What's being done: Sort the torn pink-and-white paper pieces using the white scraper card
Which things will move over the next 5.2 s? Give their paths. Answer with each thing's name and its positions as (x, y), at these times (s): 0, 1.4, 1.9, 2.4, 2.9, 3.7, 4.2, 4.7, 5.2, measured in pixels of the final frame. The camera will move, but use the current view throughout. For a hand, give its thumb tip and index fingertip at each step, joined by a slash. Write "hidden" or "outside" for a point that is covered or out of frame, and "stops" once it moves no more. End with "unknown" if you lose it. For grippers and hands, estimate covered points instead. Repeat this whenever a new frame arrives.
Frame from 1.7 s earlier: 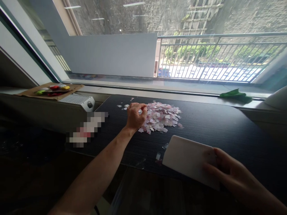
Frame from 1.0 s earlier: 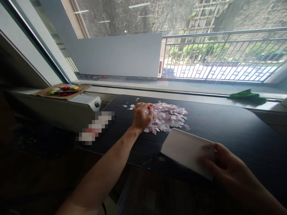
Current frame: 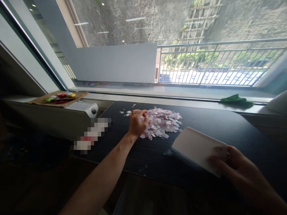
white scraper card: (199, 150) (179, 168) (192, 144) (192, 138) (195, 140) (186, 138) (183, 149) (183, 154) (177, 170)
left hand: (147, 116)/(149, 113) (135, 149)/(139, 142) stops
right hand: (212, 155)/(212, 152) (193, 169)/(187, 163) (202, 149)/(200, 145) (203, 145)/(200, 140) (207, 147)/(203, 141) (199, 147)/(194, 140) (195, 154)/(191, 150) (194, 157)/(195, 160) (191, 172)/(187, 172)

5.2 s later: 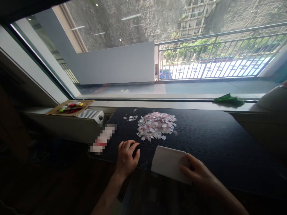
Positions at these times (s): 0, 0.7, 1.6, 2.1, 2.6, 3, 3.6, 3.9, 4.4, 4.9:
white scraper card: (171, 164) (188, 145) (185, 141) (190, 147) (200, 148) (208, 149) (213, 145) (212, 145) (201, 144) (196, 151)
small bunch of torn paper pieces: hidden (164, 140) (163, 145) (172, 150) (179, 151) (179, 151) (179, 151) (179, 151) (179, 151) (179, 165)
square white paper scrap: hidden (167, 148) (167, 148) (175, 155) stops
left hand: (137, 149)/(140, 144) (137, 149)/(139, 144) (137, 149)/(139, 144) (137, 149)/(139, 144) (138, 149)/(139, 144) (150, 146)/(152, 144) (180, 149)/(181, 152) (180, 144)/(180, 144) (145, 142)/(146, 142) (140, 166)/(141, 154)
right hand: (181, 165)/(179, 165) (197, 148)/(195, 146) (195, 146)/(193, 145) (201, 149)/(198, 147) (212, 151)/(210, 151) (221, 152)/(218, 151) (221, 151)/(222, 152) (222, 151)/(221, 152) (211, 150)/(210, 147) (204, 153)/(208, 152)

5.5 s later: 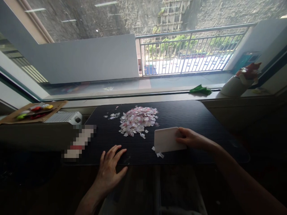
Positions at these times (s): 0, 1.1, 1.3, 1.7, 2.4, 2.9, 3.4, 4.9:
white scraper card: (169, 140) (165, 131) (165, 138) (172, 147) (173, 143) (180, 139) (163, 130) (178, 136)
square white paper scrap: (153, 149) (153, 149) (155, 153) (159, 162) (161, 163) hidden hidden hidden
small clump of pink-and-white paper pieces: hidden hidden hidden (143, 136) (143, 136) (143, 136) (143, 136) (161, 147)
right hand: (176, 140)/(179, 139) (172, 132)/(175, 131) (172, 138)/(176, 136) (178, 148)/(178, 144) (181, 145)/(183, 142) (189, 142)/(192, 141) (169, 131)/(172, 131) (185, 137)/(190, 137)

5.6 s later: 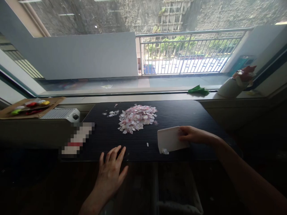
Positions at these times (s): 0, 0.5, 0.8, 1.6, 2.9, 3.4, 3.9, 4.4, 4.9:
white scraper card: (172, 139) (184, 148) (188, 152) (176, 140) hidden (156, 127) (152, 127) (157, 132) (169, 128)
small clump of pink-and-white paper pieces: (165, 152) (176, 160) hidden hidden hidden hidden hidden hidden hidden
narrow white paper scrap: (148, 145) (148, 145) (148, 145) (167, 155) hidden hidden hidden hidden hidden
right hand: (179, 140)/(178, 137) (192, 149)/(186, 144) (194, 152)/(193, 150) (180, 139)/(181, 137) unknown

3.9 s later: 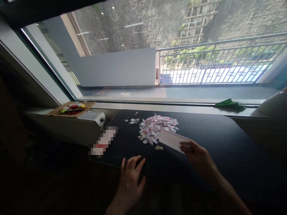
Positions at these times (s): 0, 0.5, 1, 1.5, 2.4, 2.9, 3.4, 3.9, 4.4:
white scraper card: (175, 142) (180, 148) (196, 146) (182, 147) (185, 149) (178, 156) (176, 158) (174, 165) (184, 169)
jagged torn paper piece: (159, 148) (162, 149) (173, 152) stops
right hand: (184, 147)/(181, 145) (188, 153)/(184, 151) (204, 153)/(200, 150) (193, 152)/(189, 150) (195, 157)/(192, 154) (187, 157)/(184, 156) (186, 162)/(184, 163) (183, 169)/(180, 167) (196, 172)/(196, 173)

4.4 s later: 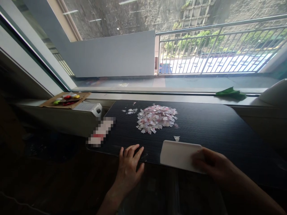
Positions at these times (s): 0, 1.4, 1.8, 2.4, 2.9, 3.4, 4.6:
white scraper card: (182, 156) (202, 144) (206, 156) (210, 151) (195, 128) (199, 137) (201, 153)
jagged torn paper piece: (177, 139) (188, 159) (191, 169) hidden hidden hidden hidden
right hand: (193, 158)/(193, 159) (211, 148)/(209, 147) (218, 160)/(213, 157) (223, 156)/(222, 157) (203, 133)/(200, 131) (207, 140)/(205, 139) (213, 160)/(210, 159)

